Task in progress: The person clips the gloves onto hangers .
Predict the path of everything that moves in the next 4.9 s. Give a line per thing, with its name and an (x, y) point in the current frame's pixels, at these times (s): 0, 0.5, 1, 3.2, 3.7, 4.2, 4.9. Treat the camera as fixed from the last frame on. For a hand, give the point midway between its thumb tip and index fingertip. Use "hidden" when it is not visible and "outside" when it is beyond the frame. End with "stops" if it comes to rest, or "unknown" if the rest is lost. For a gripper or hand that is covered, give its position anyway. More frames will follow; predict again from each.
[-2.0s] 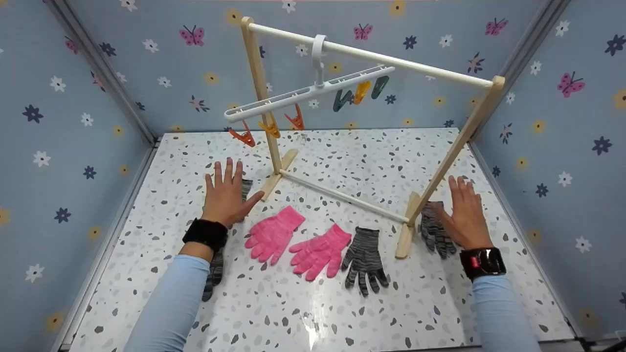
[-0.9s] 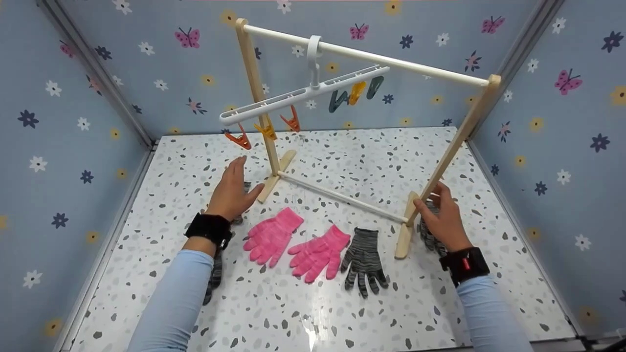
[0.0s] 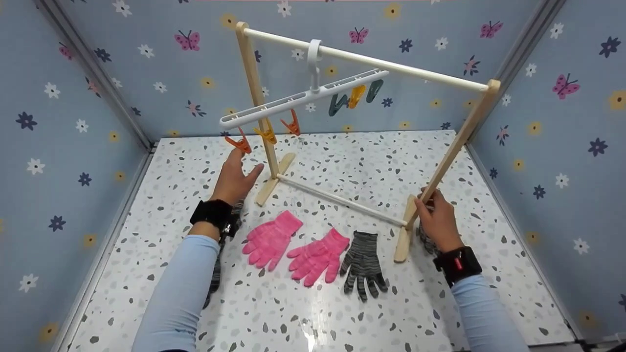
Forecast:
wooden drying rack with white rails: (364, 60) (365, 59) (363, 58) (359, 60) (358, 60) (352, 59) (344, 58)
white hanger with colored clips: (311, 95) (311, 95) (311, 95) (310, 96) (307, 96) (304, 97) (298, 99)
left hand: (250, 152) (250, 140) (255, 129) (263, 125) unknown
right hand: (411, 190) (411, 191) (412, 190) (412, 191) (412, 188) (410, 183) (407, 176)

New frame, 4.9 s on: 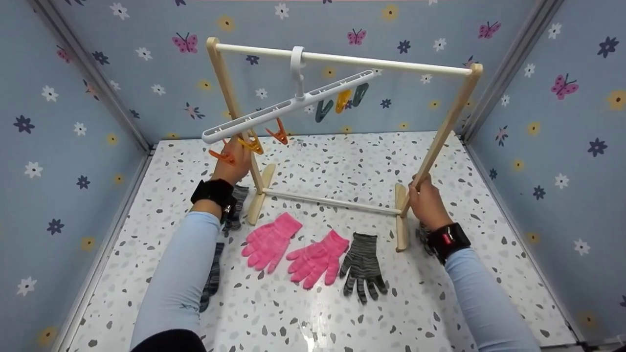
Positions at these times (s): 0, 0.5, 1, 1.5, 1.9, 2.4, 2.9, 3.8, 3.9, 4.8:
right hand: (406, 177) (403, 173) (400, 169) (399, 166) (398, 165) (398, 165) (399, 163) (410, 170) (410, 172) (399, 189)

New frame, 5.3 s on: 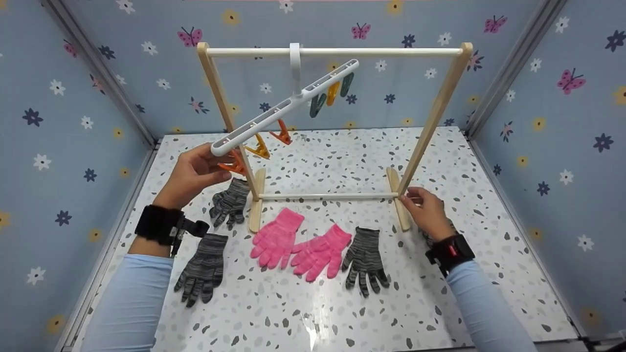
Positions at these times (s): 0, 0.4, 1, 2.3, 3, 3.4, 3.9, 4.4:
left hand: (228, 157) (227, 156) (234, 160) (262, 179) (276, 183) (287, 183) (296, 183) (306, 182)
right hand: (397, 188) (393, 193) (387, 197) (373, 212) (367, 221) (364, 227) (362, 234) (362, 234)

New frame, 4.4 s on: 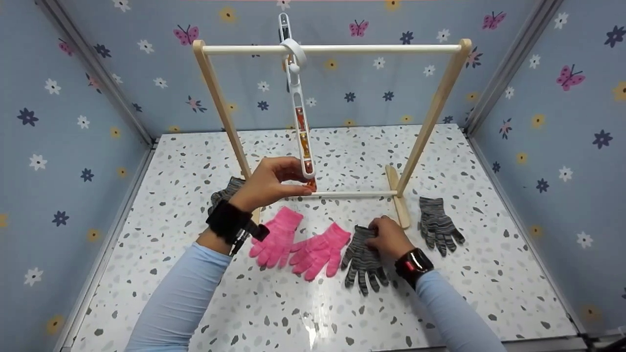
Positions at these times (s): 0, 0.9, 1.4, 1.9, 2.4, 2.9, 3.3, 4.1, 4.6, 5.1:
gray striped knit glove: (364, 256) (364, 256) (367, 255) (367, 250) (366, 244) (366, 237) (365, 230) (358, 220) stops
left hand: (304, 181) (314, 179) (320, 177) (323, 176) (323, 176) (326, 176) (326, 177) (327, 176) (330, 175) (330, 172)
right hand: (361, 233) (360, 235) (357, 233) (358, 225) (359, 220) (358, 215) (356, 210) (349, 202) stops

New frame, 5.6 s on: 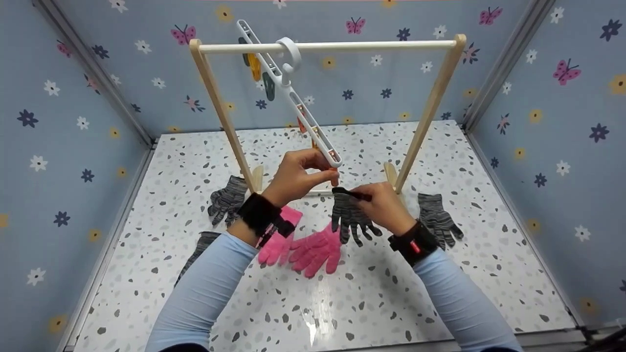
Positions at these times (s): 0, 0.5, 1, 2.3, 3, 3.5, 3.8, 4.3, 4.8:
gray striped knit glove: (351, 212) (348, 209) (346, 208) (341, 203) stops
right hand: (342, 193) (339, 191) (337, 190) (331, 183) (330, 180) stops

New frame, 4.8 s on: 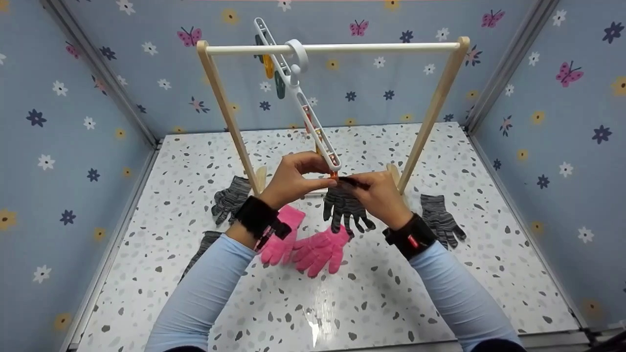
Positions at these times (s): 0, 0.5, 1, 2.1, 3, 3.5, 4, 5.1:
gray striped knit glove: (344, 202) (344, 202) (347, 200) (344, 201) (341, 198) (335, 197) (325, 198) (325, 198)
left hand: (327, 172) (315, 163) (312, 149) (320, 145) (318, 145) (315, 146) (311, 146) (308, 150)
right hand: (333, 178) (336, 179) (338, 179) (335, 180) (335, 180) (344, 177) (352, 171) (375, 166)

